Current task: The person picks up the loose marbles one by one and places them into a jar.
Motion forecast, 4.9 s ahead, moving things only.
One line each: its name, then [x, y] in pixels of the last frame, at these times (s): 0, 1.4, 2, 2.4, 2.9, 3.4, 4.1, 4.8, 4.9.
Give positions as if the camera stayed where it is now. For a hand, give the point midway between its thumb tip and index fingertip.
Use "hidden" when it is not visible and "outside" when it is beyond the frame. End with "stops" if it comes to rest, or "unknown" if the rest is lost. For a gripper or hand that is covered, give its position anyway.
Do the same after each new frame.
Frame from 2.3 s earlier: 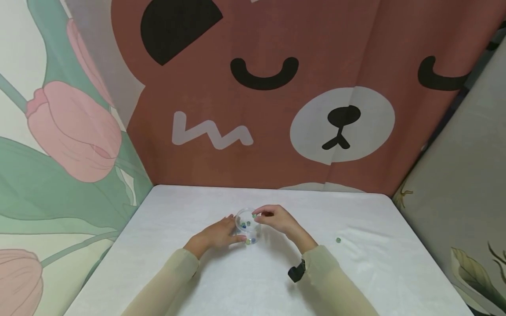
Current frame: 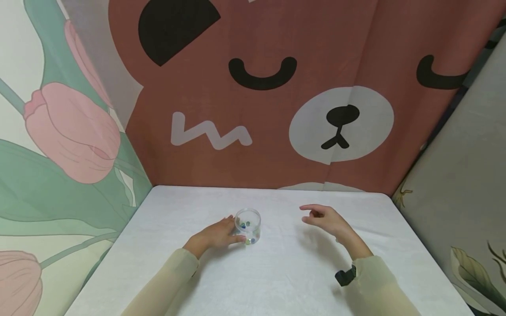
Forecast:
green glass marble: [338, 239] [338, 239] [338, 239] [338, 239] [338, 239] [338, 239] [337, 240] [331, 231] [329, 230]
right hand: [303, 214] [329, 222] [337, 231] [339, 235] [340, 238] [340, 240] [340, 242] [333, 232] [331, 231]

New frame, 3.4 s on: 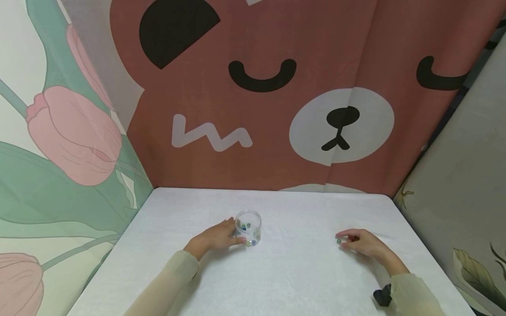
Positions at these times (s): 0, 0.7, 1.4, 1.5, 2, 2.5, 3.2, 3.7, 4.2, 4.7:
green glass marble: [338, 241] [338, 241] [332, 232] [330, 231] [322, 227] [312, 224] [295, 218] [282, 216] [271, 216] [259, 215]
right hand: [341, 242] [341, 244] [333, 234] [332, 233] [323, 228] [313, 225] [296, 220] [283, 217] [272, 216] [259, 217]

